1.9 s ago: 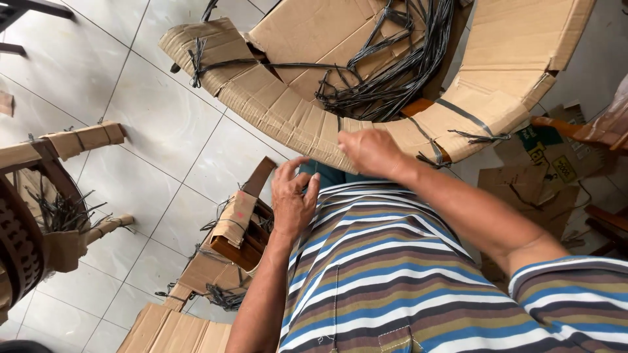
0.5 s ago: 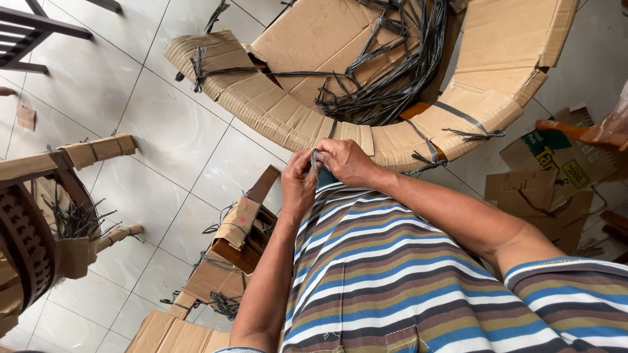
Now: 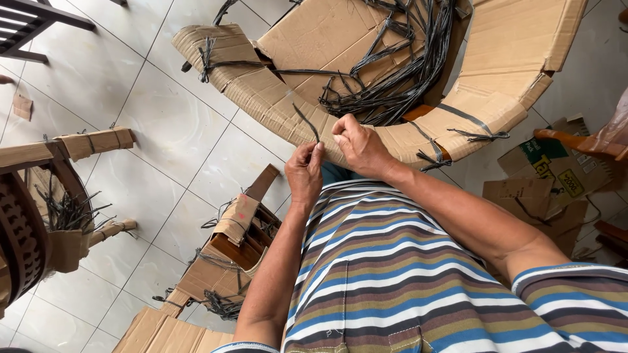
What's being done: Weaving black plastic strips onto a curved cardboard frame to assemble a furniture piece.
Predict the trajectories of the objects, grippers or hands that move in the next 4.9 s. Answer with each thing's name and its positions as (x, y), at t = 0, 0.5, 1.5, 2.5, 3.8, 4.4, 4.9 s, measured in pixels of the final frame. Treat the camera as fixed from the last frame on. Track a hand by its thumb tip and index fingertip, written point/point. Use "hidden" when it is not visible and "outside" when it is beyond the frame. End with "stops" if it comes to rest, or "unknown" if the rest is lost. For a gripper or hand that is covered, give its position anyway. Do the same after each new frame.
black plastic strip: (317, 139) (325, 139) (313, 142) (319, 149) (331, 145) (315, 138) (314, 137)
left hand: (320, 144)/(324, 145) (327, 150)/(331, 151) (301, 130)/(313, 143) (329, 158)/(320, 160) (337, 151)/(335, 143) (323, 141)/(326, 144) (316, 139)/(317, 137)
right hand: (336, 137)/(334, 130) (321, 145)/(317, 138) (318, 149)/(315, 147) (328, 153)/(328, 160) (331, 143)/(337, 144) (325, 152)/(317, 148) (323, 145)/(324, 146)

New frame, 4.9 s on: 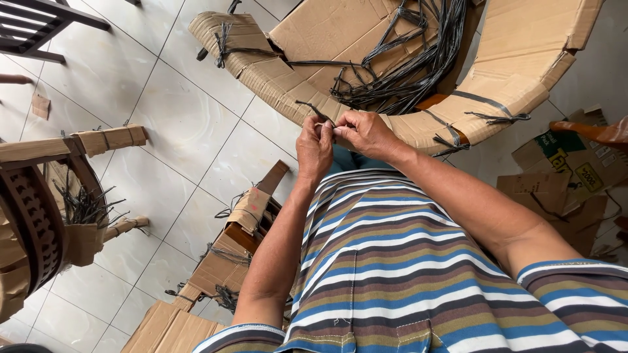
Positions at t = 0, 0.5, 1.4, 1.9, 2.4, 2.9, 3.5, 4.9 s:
black plastic strip: (326, 121) (329, 127) (333, 130) (334, 133) (332, 134) (331, 135) (336, 137) (337, 125)
left hand: (328, 122)/(328, 121) (335, 139)/(323, 115) (328, 136)/(330, 130) (336, 137)/(332, 137) (335, 138)/(330, 142) (331, 141)/(330, 143) (329, 152)/(329, 154) (317, 117)/(303, 130)
right hand: (335, 128)/(336, 130) (334, 126)/(332, 127) (337, 128)/(338, 135) (336, 128)/(336, 133) (335, 131)/(334, 134) (333, 133)/(332, 134) (344, 122)/(339, 117) (452, 58)/(450, 54)

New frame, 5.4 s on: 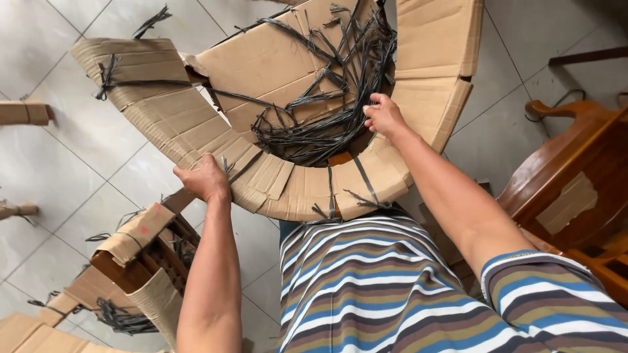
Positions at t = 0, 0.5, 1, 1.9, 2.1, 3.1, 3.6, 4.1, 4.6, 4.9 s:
black plastic strip: hidden hidden (372, 63) (348, 166) (372, 164) (395, 207) (369, 251) (405, 243) (463, 165) (426, 138)
left hand: (208, 158)/(178, 161) (204, 161)/(173, 168) (206, 155)/(172, 172) (346, 175)/(352, 182) (337, 181)/(331, 193) (289, 184)/(277, 200) (378, 252)/(368, 251) (322, 203)/(322, 204) (400, 145)/(390, 144) (421, 118)/(399, 121)
right hand: (365, 107)/(374, 97) (361, 80)/(367, 70) (375, 58)/(372, 51) (363, 151)/(368, 122) (437, 136)/(440, 121) (513, 244)/(514, 237) (379, 255)/(365, 231) (507, 207)/(495, 204) (555, 122)/(559, 119) (439, 117)/(437, 113)

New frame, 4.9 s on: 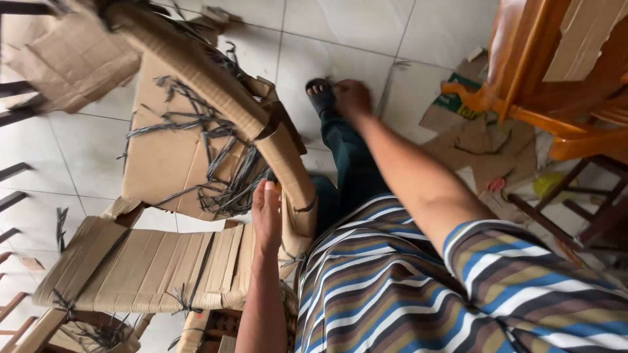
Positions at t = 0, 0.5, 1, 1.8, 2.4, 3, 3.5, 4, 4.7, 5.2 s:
black plastic strip: (319, 149) (292, 100) (283, 110) (266, 128) (296, 133) (283, 158) (285, 156) (269, 146) (270, 145) (270, 155)
left hand: (269, 183)/(264, 180) (279, 146)/(283, 142) (271, 115)/(278, 119) (227, 140)/(235, 144) (259, 167)/(268, 168) (290, 154)/(294, 151) (287, 159)/(288, 171) (279, 147)/(278, 162) (268, 133)/(272, 143) (259, 148)/(250, 135)
right hand: (337, 90)/(334, 86) (300, 106)/(297, 108) (301, 119)/(292, 120) (298, 118)/(299, 122) (315, 129)/(318, 140) (287, 167)/(299, 170) (284, 149)/(284, 150) (288, 164)/(268, 146) (283, 160)/(275, 154) (277, 168)/(277, 168)

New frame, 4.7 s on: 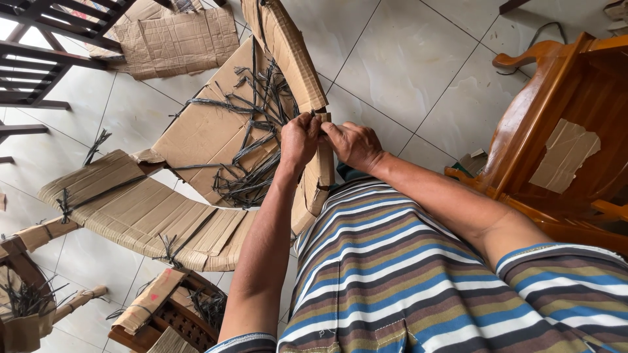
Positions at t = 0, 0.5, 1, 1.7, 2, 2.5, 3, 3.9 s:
black plastic strip: (320, 125) (320, 128) (321, 137) (320, 137) (316, 140) (320, 130) (316, 137) (322, 129)
left hand: (320, 118)/(318, 129) (316, 118)/(313, 107) (329, 150)/(319, 141) (316, 144)/(314, 143) (309, 155)/(309, 143) (324, 139)/(317, 138) (309, 153)/(303, 153) (319, 137)/(315, 141)
right hand: (328, 134)/(324, 128) (321, 139)/(319, 143) (320, 141)/(323, 150) (323, 129)/(325, 136) (325, 129)/(328, 137) (324, 124)/(326, 130) (325, 125)/(327, 131) (326, 119)/(328, 126)

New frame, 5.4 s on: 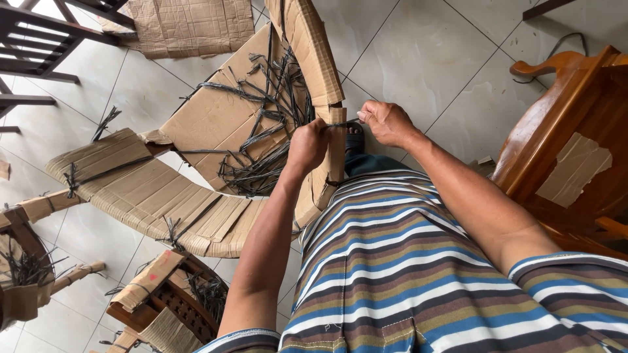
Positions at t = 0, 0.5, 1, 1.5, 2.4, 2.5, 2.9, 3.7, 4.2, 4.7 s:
left hand: (333, 132)/(329, 133) (313, 137)/(317, 147) (341, 131)/(323, 128) (335, 133)/(332, 151) (340, 125)/(339, 116) (334, 124)/(330, 110) (331, 141)/(330, 141) (341, 122)/(341, 123) (343, 129)/(341, 127) (341, 123)/(341, 120)
right hand: (362, 113)/(363, 121) (360, 115)/(361, 123) (361, 114)/(363, 122) (360, 114)/(361, 123) (364, 114)/(365, 123) (365, 115)/(366, 123) (364, 114)/(365, 122) (364, 113)/(366, 123) (343, 100)/(337, 104) (345, 120)/(343, 121)

